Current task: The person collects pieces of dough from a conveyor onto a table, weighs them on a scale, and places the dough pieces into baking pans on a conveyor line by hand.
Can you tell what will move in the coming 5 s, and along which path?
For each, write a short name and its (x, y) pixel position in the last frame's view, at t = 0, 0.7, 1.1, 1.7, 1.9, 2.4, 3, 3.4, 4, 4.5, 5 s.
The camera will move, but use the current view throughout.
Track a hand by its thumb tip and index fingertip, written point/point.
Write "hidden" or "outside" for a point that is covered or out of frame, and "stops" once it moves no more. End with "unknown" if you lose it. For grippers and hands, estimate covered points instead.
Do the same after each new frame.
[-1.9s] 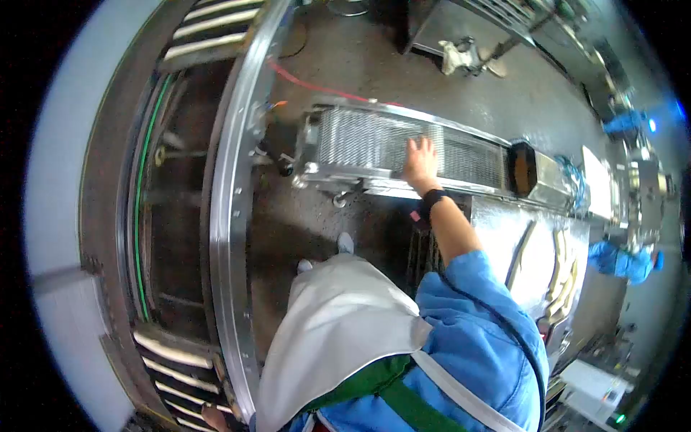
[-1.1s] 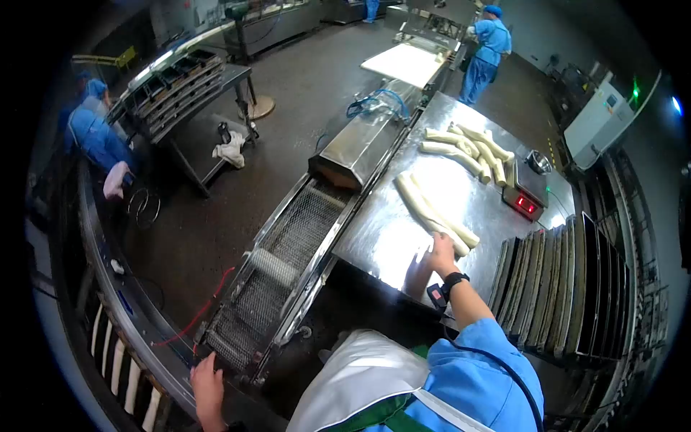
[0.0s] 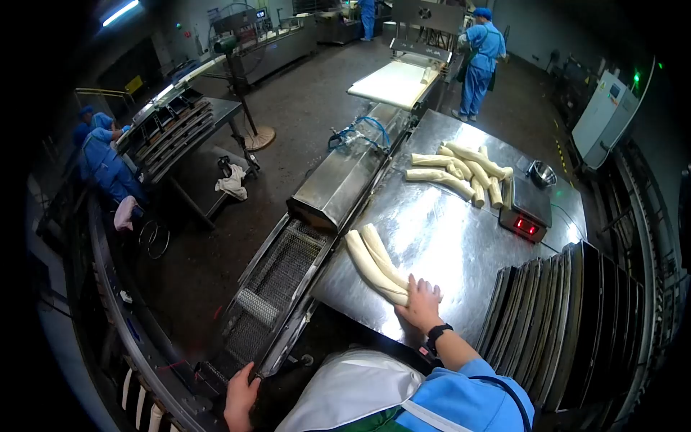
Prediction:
long dough log: (369, 272) (375, 271) (377, 272) (375, 276) (373, 269) (360, 276) (226, 370) outside outside hidden hidden
long dough log: (383, 258) (396, 270) (392, 265) (386, 261) (384, 258) (369, 261) (202, 367) outside outside outside outside
black five-slot baking pan: hidden hidden hidden hidden hidden outside outside outside (156, 424) (160, 427) (153, 417)
left hand: (259, 382)/(252, 365) (247, 404)/(238, 389) (248, 407)/(239, 392) (254, 411)/(243, 397) (259, 403)/(251, 393) outside/(297, 430) outside outside outside outside outside/(180, 425)
right hand: (399, 305)/(413, 275) (400, 309)/(394, 291) (399, 296)/(400, 280) (400, 309)/(397, 284) (393, 301)/(399, 280) (380, 309)/(381, 281) (220, 371)/(220, 352) outside/(161, 424) (330, 333)/(338, 322) (384, 332)/(387, 310) (362, 319)/(355, 290)

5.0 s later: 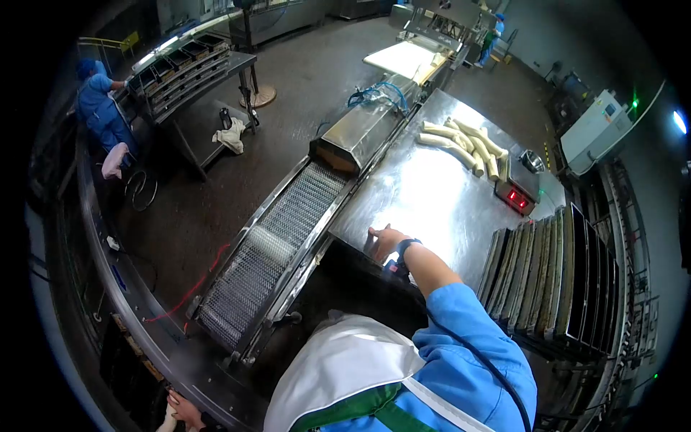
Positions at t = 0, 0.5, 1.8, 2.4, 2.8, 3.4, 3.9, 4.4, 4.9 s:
long dough log: (170, 419) (163, 415) (154, 414) (151, 413) (151, 413) (149, 410) (151, 411) (153, 412) (153, 416)
long dough log: hidden hidden hidden hidden (312, 180) (312, 180) (312, 180) (286, 193) (282, 214)
black five-slot baking pan: (138, 380) (131, 373) (126, 370) (125, 371) (125, 371) (127, 374) (129, 375) stops
left hand: (177, 400)/(166, 390) (174, 390)/(167, 396) (161, 381)/(162, 392) (158, 378)/(160, 390) (158, 378)/(161, 387) (157, 377)/(158, 387) (161, 380)/(154, 391) stops
right hand: (377, 259)/(370, 233) (379, 257)/(374, 226) (381, 263)/(368, 228) (379, 261)/(368, 228) (377, 260)/(366, 228) (377, 260)/(368, 227) (323, 226)/(322, 213) (298, 240)/(286, 218) (282, 240)/(274, 228)

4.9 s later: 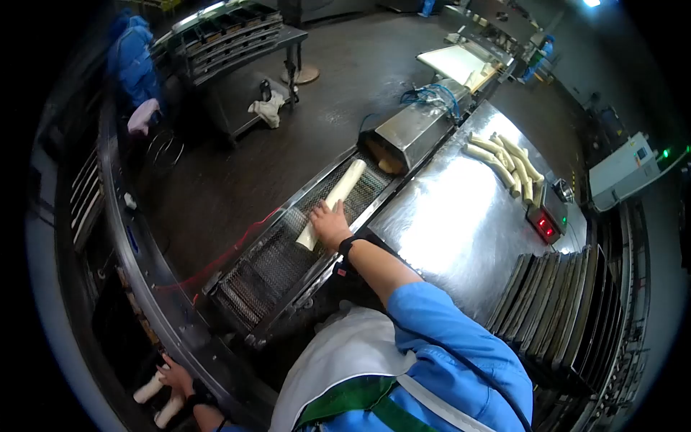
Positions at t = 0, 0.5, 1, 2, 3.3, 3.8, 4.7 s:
long dough log: (170, 409) (174, 412) (178, 428) hidden outside stops
long dough log: (149, 389) (155, 390) (162, 403) hidden outside stops
long dough log: (331, 204) (324, 233) (188, 291) (148, 375) outside outside outside
long dough log: (385, 165) (385, 165) (385, 165) (355, 192) (176, 412) stops
long dough log: hidden hidden hidden hidden (371, 181) (372, 190) outside
black five-slot baking pan: (127, 348) (139, 360) (149, 374) hidden (200, 430) stops
left hand: (162, 353)/(154, 365) (168, 358)/(160, 368) (178, 368)/(172, 380) unknown
right hand: (320, 228)/(312, 214) (312, 268)/(306, 264) (167, 314)/(159, 289) (328, 225)/(320, 220) (372, 205)/(361, 188) (363, 204)/(356, 192) (264, 411)/(246, 419)

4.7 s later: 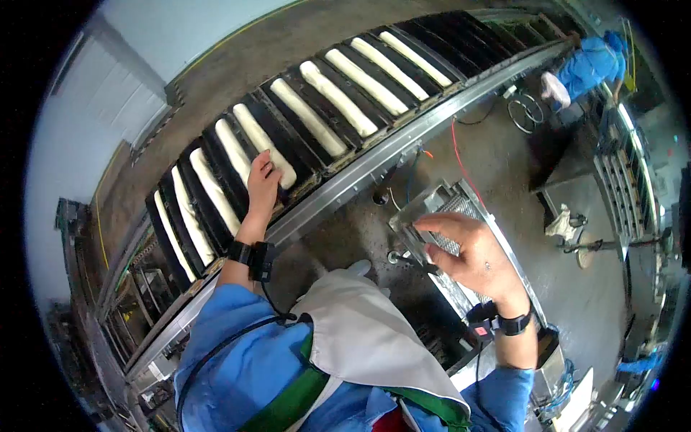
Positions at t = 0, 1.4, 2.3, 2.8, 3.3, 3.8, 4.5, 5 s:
long dough log: (263, 145) (226, 174) hidden hidden hidden hidden hidden hidden
long dough log: hidden (566, 307) (531, 328) (471, 396) (477, 410) stops
left hand: (278, 169)/(268, 151) (345, 156)/(355, 142) (373, 223)/(381, 224) (404, 231)/(410, 233) (394, 210)/(400, 214) (405, 138)/(419, 133) (408, 152)/(423, 139) (406, 153)/(424, 139)
right hand: (434, 255)/(422, 226) (516, 261)/(520, 256) (502, 317)/(512, 312) (448, 412)/(449, 416) (474, 404)/(479, 407) (467, 360)/(500, 361) (470, 361)/(501, 359) (473, 363)/(502, 358)

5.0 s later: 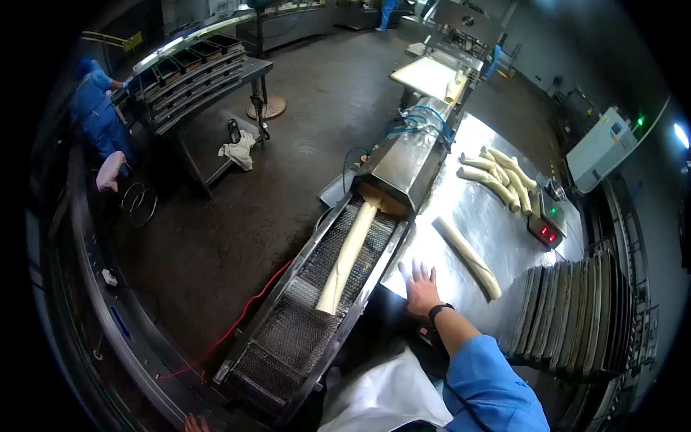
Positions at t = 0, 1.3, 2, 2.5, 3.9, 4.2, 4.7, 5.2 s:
long dough log: (469, 257) (469, 257) (469, 257) (459, 242) (479, 261) stops
long dough log: (348, 257) (348, 334) (448, 277) (450, 249) (471, 271) stops
long dough log: hidden (411, 267) (411, 267) (353, 257) (429, 277) (466, 279) (466, 289) (466, 289)
long dough log: hidden hidden hidden hidden (413, 272) (413, 272) (362, 283) (420, 283)
left hand: outside/(201, 419) (310, 363)/(290, 351) (410, 352)/(406, 329) (341, 316)/(329, 304) (380, 354)/(363, 330) (249, 424)/(228, 416) outside outside
right hand: (413, 299)/(403, 263) (399, 313)/(385, 286) (461, 288)/(469, 272) (455, 279)/(465, 248) (451, 294)/(455, 283) (458, 294)/(458, 283) (332, 298)/(327, 293) (447, 288)/(447, 280)

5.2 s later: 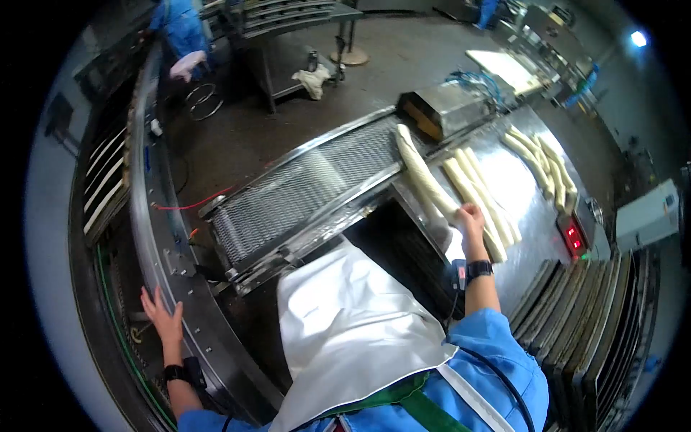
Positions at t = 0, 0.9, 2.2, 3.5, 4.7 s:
long dough log: (484, 197) (483, 182) (481, 186) (472, 177) (209, 175)
long dough log: (472, 203) (475, 187) (468, 190) (457, 182) (228, 186)
long dough log: (428, 178) (466, 197) (461, 196) (448, 188) (290, 188)
long dough log: hidden (409, 134) (409, 134) (346, 183) (105, 322)
left hand: (175, 306)/(154, 287) (169, 324)/(148, 305) (187, 331)/(169, 305) (324, 218)/(314, 208) (121, 284)/(115, 289)
right hand: (455, 212)/(458, 206) (481, 204)/(502, 202) (468, 247)/(485, 226) (450, 243)/(456, 217) (300, 83)/(290, 99)

